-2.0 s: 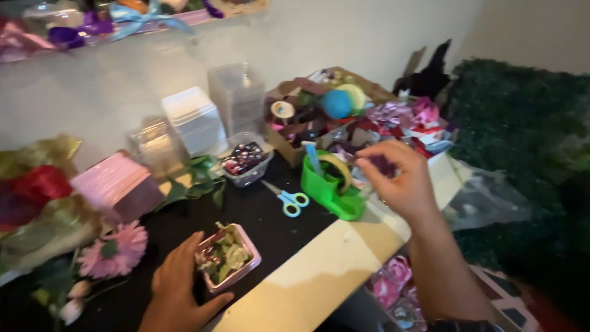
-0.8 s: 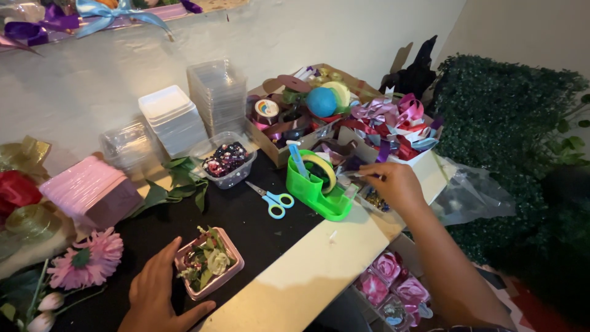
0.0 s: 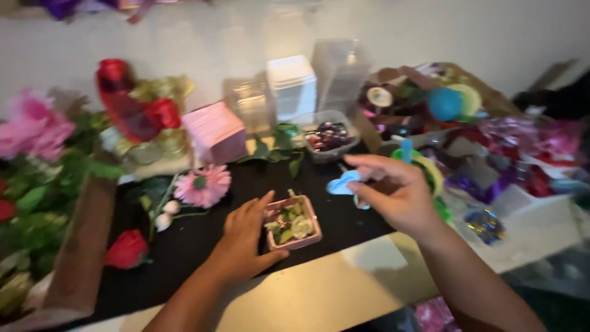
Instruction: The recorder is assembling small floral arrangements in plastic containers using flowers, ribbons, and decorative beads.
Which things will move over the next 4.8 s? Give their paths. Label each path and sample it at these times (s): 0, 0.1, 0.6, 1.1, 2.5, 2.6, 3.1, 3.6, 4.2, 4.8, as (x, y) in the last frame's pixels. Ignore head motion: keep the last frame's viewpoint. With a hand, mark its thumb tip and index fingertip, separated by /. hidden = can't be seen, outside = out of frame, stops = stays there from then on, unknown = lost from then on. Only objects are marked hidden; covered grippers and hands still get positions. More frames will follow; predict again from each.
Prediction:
blue heart-shaped tag: (343, 183) (310, 185) (286, 205) (282, 211) stops
clear plastic lid: (247, 92) (247, 92) (247, 92) (247, 92) (247, 92) (244, 93) (247, 100) (279, 179) (290, 205) (294, 208)
left hand: (284, 255)/(267, 193) (284, 256)/(266, 193) (285, 254)/(268, 193) (285, 255)/(267, 192) (269, 223)/(248, 182) (269, 223)/(248, 183) (270, 226)/(250, 186) (276, 241)/(220, 185) (282, 246)/(259, 192) (283, 249)/(262, 194)
right hand: (354, 189)/(351, 161) (320, 188)/(312, 170) (295, 203)/(296, 197) (288, 205)/(287, 199) (254, 113)/(253, 110) (251, 108)/(245, 106) (244, 91)/(235, 85) (313, 175)/(307, 170) (326, 221)/(311, 173) (330, 230)/(312, 177)

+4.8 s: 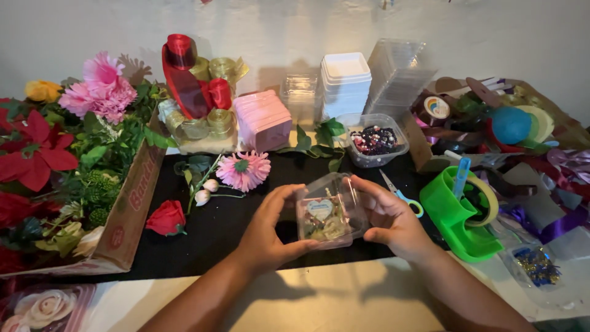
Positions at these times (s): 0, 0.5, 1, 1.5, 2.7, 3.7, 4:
clear plastic lid: (331, 207) (319, 203) (325, 212) (324, 209) (326, 216) stops
left hand: (315, 246)/(302, 188) (306, 227)/(293, 180) (312, 241)/(304, 186) (311, 226)/(297, 180) (314, 250)/(304, 192) (289, 203)/(281, 193) (289, 208)/(275, 193)
right hand: (367, 236)/(355, 179) (339, 235)/(338, 176) (346, 240)/(339, 181) (345, 230)/(340, 177) (349, 249)/(339, 190) stops

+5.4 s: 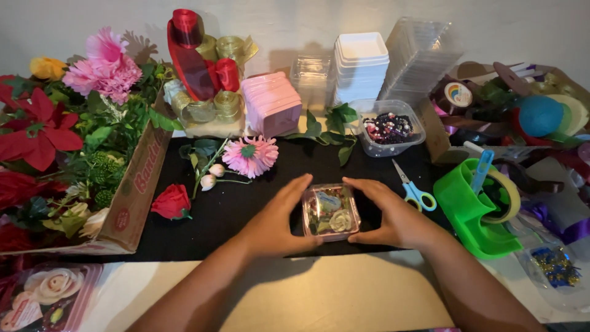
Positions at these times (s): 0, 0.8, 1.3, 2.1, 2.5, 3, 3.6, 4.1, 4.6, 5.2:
left hand: (315, 240)/(309, 174) (317, 251)/(307, 182) (316, 248)/(308, 183) (320, 229)/(307, 170) (314, 220)/(305, 170) (314, 222)/(305, 171) (318, 221)/(308, 171) (316, 222)/(307, 171) (316, 221)/(308, 170) (339, 243)/(322, 172)
right hand: (353, 242)/(346, 179) (350, 242)/(347, 173) (350, 242)/(353, 177) (523, 229)/(517, 233) (551, 247)/(540, 243) (539, 257)/(548, 261) (531, 234)/(570, 194) (546, 236)/outside (550, 262)/outside (549, 258)/outside

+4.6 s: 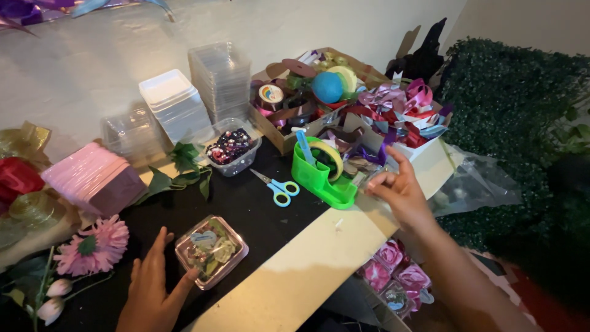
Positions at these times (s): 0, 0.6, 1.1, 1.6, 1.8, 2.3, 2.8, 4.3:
small pink container with flower arrangement: (211, 252) (211, 251) (184, 254) (182, 256) (181, 258) (181, 259) (180, 259) (157, 254)
blue heart-shaped tag: (204, 241) (202, 242) (174, 244) (171, 245) (172, 247) (173, 249) (172, 250) (148, 245)
clear plastic lid: (210, 248) (210, 247) (181, 251) (178, 253) (177, 255) (178, 257) (177, 256) (155, 252)
piece of clear tape: (360, 181) (356, 180) (283, 202) (200, 228) (199, 229) (204, 232) hidden hidden
left hand: (193, 272)/(160, 230) (222, 278)/(169, 225) (193, 287)/(137, 227) (184, 292)/(136, 228) (184, 293)/(144, 231) (188, 293)/(153, 240) (185, 291)/(150, 239) (177, 280)/(122, 241)
right hand: (372, 186)/(387, 149) (369, 184)/(388, 145) (216, 207)/(205, 153) (204, 227)/(190, 181) (203, 228)/(192, 179) (204, 234)/(196, 188) (207, 227)/(191, 182) (204, 221)/(200, 170)

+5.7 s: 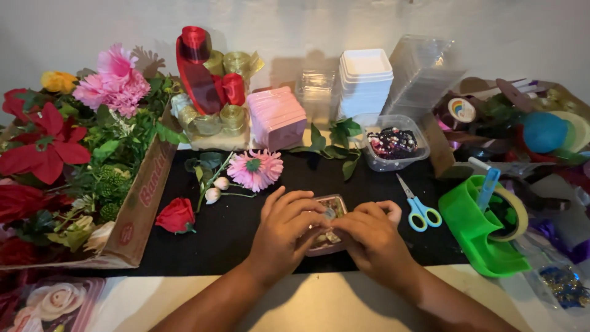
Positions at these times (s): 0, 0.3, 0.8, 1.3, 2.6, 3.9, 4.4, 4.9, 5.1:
small pink container with flower arrangement: (325, 226) (325, 226) (337, 208) (337, 209) (332, 209) (334, 210) (332, 213) (328, 218) (325, 214)
blue heart-shaped tag: hidden (322, 211) (339, 194) (339, 194) (336, 196) (338, 195) (335, 199) (329, 204) (324, 199)
clear plastic lid: (325, 220) (325, 220) (339, 204) (338, 205) (333, 206) (336, 206) (333, 210) (328, 214) (325, 211)
piece of clear tape: (329, 216) (317, 209) (301, 199) (308, 205) hidden hidden hidden hidden hidden
left hand: (322, 234)/(322, 223) (308, 216)/(306, 209) (291, 198)/(291, 199) (303, 205)/(298, 207) (301, 204)/(304, 193) (302, 208)/(303, 204) (298, 201)/(302, 201) (334, 263)/(309, 180) (328, 252)/(311, 182)
right hand: (341, 239)/(334, 224) (339, 243)/(369, 169) (343, 241)/(376, 156) (342, 242)/(381, 157) (335, 244)/(380, 165) (340, 243)/(384, 164) (338, 247)/(376, 166) (337, 250)/(369, 169) (341, 249)/(378, 165)

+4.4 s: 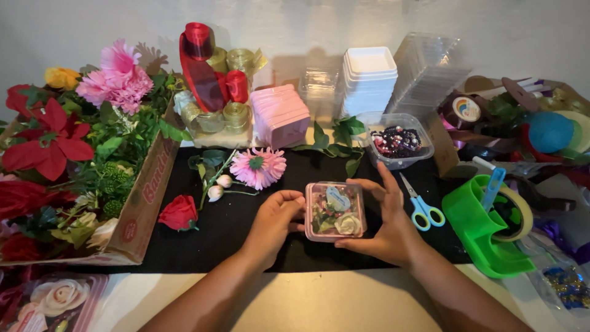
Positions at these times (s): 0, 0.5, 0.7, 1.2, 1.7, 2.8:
small pink container with flower arrangement: (335, 212) (330, 218) (327, 214) (322, 201) (323, 202) (326, 216)
blue heart-shaped tag: (337, 198) (331, 203) (327, 198) (318, 186) (318, 189) (326, 203)
clear plastic lid: (336, 209) (330, 214) (327, 210) (321, 198) (322, 200) (327, 212)
left hand: (300, 199)/(304, 199) (336, 263)/(311, 178) (330, 251)/(313, 181) (322, 238)/(295, 171) (324, 239)/(297, 172) (327, 249)/(309, 186)
right hand: (340, 246)/(380, 165) (339, 250)/(372, 168) (343, 248)/(381, 164) (366, 210)/(379, 168) (369, 201)/(378, 165) (343, 244)/(361, 162)

